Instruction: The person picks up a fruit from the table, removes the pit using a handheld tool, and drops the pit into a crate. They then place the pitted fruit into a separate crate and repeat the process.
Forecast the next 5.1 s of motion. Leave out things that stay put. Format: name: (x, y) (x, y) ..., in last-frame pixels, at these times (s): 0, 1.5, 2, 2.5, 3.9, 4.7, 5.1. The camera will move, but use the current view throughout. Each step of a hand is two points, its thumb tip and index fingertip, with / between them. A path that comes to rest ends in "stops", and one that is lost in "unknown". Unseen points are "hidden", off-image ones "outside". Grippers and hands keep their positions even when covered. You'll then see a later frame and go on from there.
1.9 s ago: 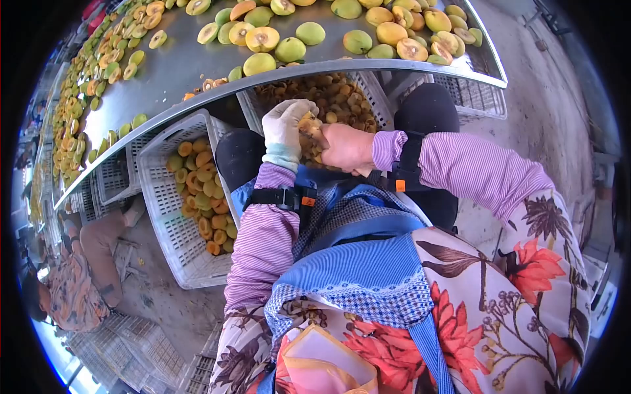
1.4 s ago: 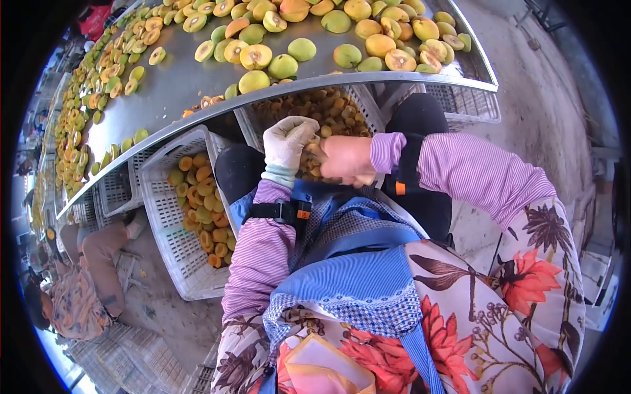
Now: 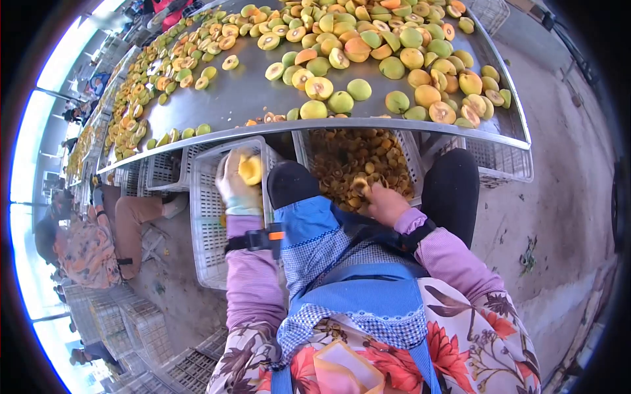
wooden-handled pitting tool: (366, 190) (357, 175) (363, 153) (354, 176) (358, 174) (349, 176) (358, 183)
yellow fruit half: (318, 88) (341, 165) (349, 169) (341, 163) (347, 168) (342, 164) (350, 171)
left hand: (240, 151)/(242, 148) (315, 150)/(343, 148) (340, 154)/(354, 153) (323, 148)/(340, 147) (334, 152)/(347, 151) (315, 145)/(344, 153) (338, 145)/(360, 159)
right hand: (367, 206)/(371, 194) (355, 188)/(363, 175) (362, 167)/(366, 155) (348, 190)/(357, 179) (360, 191)/(367, 179) (355, 195)/(359, 178) (367, 201)/(367, 187)

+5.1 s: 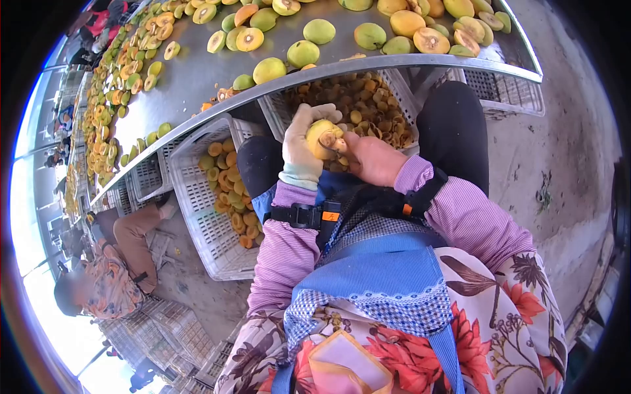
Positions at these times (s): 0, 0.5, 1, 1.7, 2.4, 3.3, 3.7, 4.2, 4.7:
wooden-handled pitting tool: (339, 146) (339, 152) (344, 160) (361, 177) (351, 157) (353, 139) (360, 131) (365, 122) (355, 110)
yellow fruit half: (322, 138) (328, 140) (336, 134) (357, 151) (263, 139) hidden hidden hidden hidden
yellow-green fruit half: (269, 71) (269, 71) (269, 71) (269, 71) (269, 71) (334, 113) (333, 119) (313, 125) (335, 130)
left hand: (302, 107)/(334, 117) (311, 116)/(332, 122) (327, 114)/(333, 114) (356, 134)/(362, 132) (231, 123)/(243, 110) (331, 119)/(323, 83) (348, 131)/(326, 101) (292, 114)/(307, 106) (316, 121)/(329, 106)
right hand: (355, 166)/(352, 148) (355, 170)/(349, 153) (341, 180)/(345, 179) (363, 199)/(368, 193) (365, 176)/(366, 170) (363, 150)/(366, 141) (369, 148)/(372, 136) (359, 143)/(369, 138) (353, 129)/(362, 116)

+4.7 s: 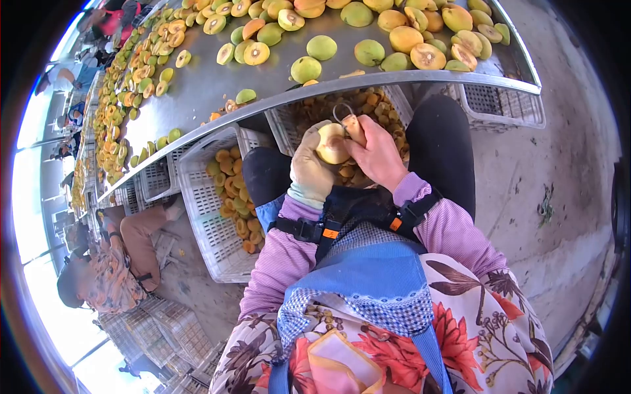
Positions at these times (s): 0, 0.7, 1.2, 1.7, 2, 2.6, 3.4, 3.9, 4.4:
wooden-handled pitting tool: (351, 125) (357, 160) (338, 159) (333, 161) (338, 165) (348, 178) (353, 184) (347, 187) (351, 165)
yellow-green fruit half: (332, 144) (320, 148) (320, 151) (323, 153) (325, 154) (339, 162) (336, 161) (338, 168) (316, 154)
left hand: (315, 136)/(327, 121) (309, 144)/(315, 132) (296, 139)/(315, 129) (307, 135)/(314, 132) (309, 134)/(322, 131) (332, 145)/(342, 146) (342, 158)/(347, 149) (342, 163)/(348, 157) (292, 137)/(311, 132)
right hand: (349, 143)/(358, 131) (354, 180)/(358, 165) (336, 175)/(344, 160) (338, 183)/(333, 167) (344, 185)/(330, 165) (355, 200)/(351, 195) (355, 207)/(357, 202) (356, 210)/(358, 210) (362, 184)/(367, 170)

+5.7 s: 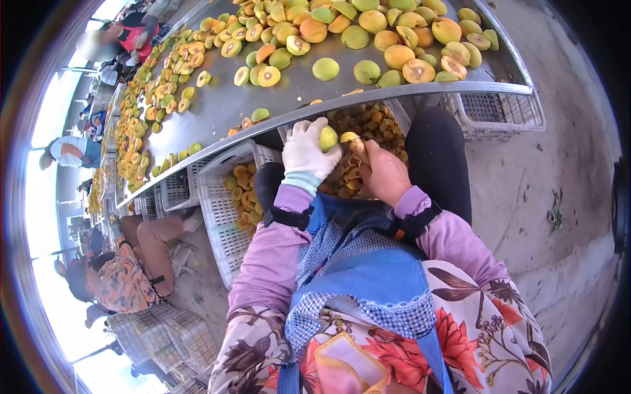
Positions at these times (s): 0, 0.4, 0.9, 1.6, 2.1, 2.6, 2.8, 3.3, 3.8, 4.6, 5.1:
wooden-handled pitting tool: (359, 150) (347, 151) (353, 151) (336, 173) (342, 163) (342, 167) (338, 167) (334, 170) (334, 175) (338, 174) (340, 165)
green fruit half: (327, 139) (330, 171) (331, 163) (323, 164) (325, 155) (318, 159) (319, 157) (318, 162) (319, 166) (330, 159) (330, 153)
left hand: (337, 144)/(321, 121) (316, 146)/(331, 149) (311, 143)/(328, 140) (288, 152)/(324, 151) (306, 148)/(317, 139) (292, 149)/(321, 139) (292, 150)/(320, 143) (281, 154)/(320, 148) (287, 148)/(327, 154) (316, 137)/(329, 144) (315, 132)/(333, 137)
right hand: (367, 168)/(368, 158) (363, 163)/(360, 152) (355, 167)/(359, 155) (341, 188)/(344, 174) (335, 177)/(339, 176) (340, 182)/(349, 171) (337, 183)/(347, 170) (333, 184)/(341, 172) (342, 192)/(341, 179) (339, 192)/(340, 184) (340, 182)/(348, 168)

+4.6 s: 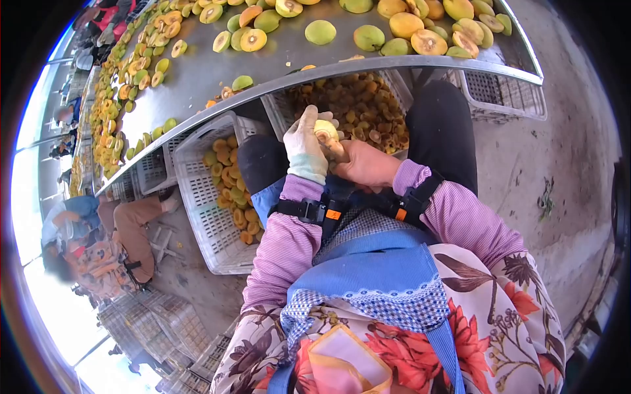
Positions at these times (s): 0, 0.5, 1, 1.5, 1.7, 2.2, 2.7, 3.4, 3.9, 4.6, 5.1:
wooden-handled pitting tool: (335, 150) (337, 139) (337, 148) (349, 157) (355, 164) (350, 164) (349, 143) (348, 131) (343, 134) (326, 134) (332, 147)
green fruit half: (325, 133) (326, 125) (329, 129) (344, 137) (348, 145) (332, 132) hidden hidden hidden hidden hidden
yellow fruit half: (253, 39) (253, 39) (253, 39) (253, 39) (253, 39) (253, 39) (253, 39) (266, 33) (303, 122) (314, 126) (319, 135)
left hand: (309, 107)/(324, 116) (310, 101)/(329, 107) (318, 107)/(329, 113) (338, 118)/(347, 123) (347, 127)/(354, 130) (302, 108)/(327, 106) (192, 135)/(186, 137) (272, 35)/(261, 33) (282, 113)/(296, 103) (286, 113)/(311, 109) (289, 111)/(323, 117)
right hand: (337, 171)/(336, 161) (338, 159)/(346, 143) (334, 169)/(334, 164) (346, 179)/(352, 175) (355, 185)/(361, 180) (354, 184)/(361, 182) (351, 159)/(360, 146) (339, 135)/(339, 136) (335, 150)/(336, 147) (324, 149)/(332, 135) (328, 161)/(328, 147)

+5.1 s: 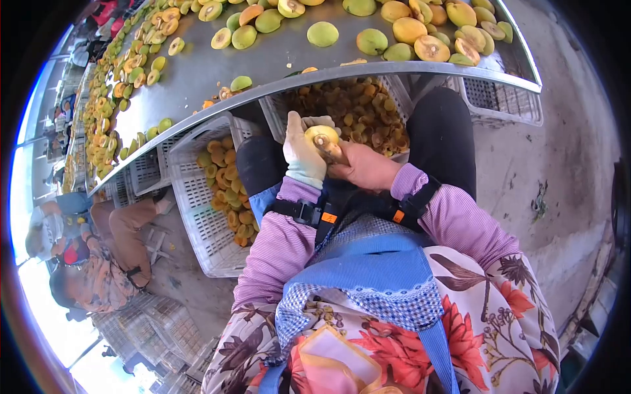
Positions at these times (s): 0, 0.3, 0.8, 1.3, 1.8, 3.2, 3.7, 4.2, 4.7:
wooden-handled pitting tool: (333, 152) (335, 154) (339, 158) (346, 167) (348, 160) (365, 127) (350, 129) (344, 146) (350, 155)
yellow fruit half: (320, 139) (323, 139) (332, 145) (339, 148) (231, 150) hidden hidden hidden hidden
green fruit half: (322, 33) (322, 33) (322, 33) (322, 33) (322, 33) (311, 81) (332, 118) (331, 128) (337, 135)
left hand: (290, 115)/(324, 122) (289, 113)/(325, 123) (316, 111)/(334, 128) (333, 113)/(345, 131) (203, 131)/(217, 125) (285, 61)/(324, 61) (306, 101)/(332, 98) (306, 102)/(330, 107) (330, 112)/(340, 118)
right hand: (329, 166)/(329, 152) (331, 172)/(334, 172) (337, 172)/(349, 175) (349, 178)/(365, 185) (352, 178)/(358, 170) (358, 140)/(363, 148) (345, 145)/(351, 138) (342, 165)/(342, 161) (343, 173)/(350, 172)

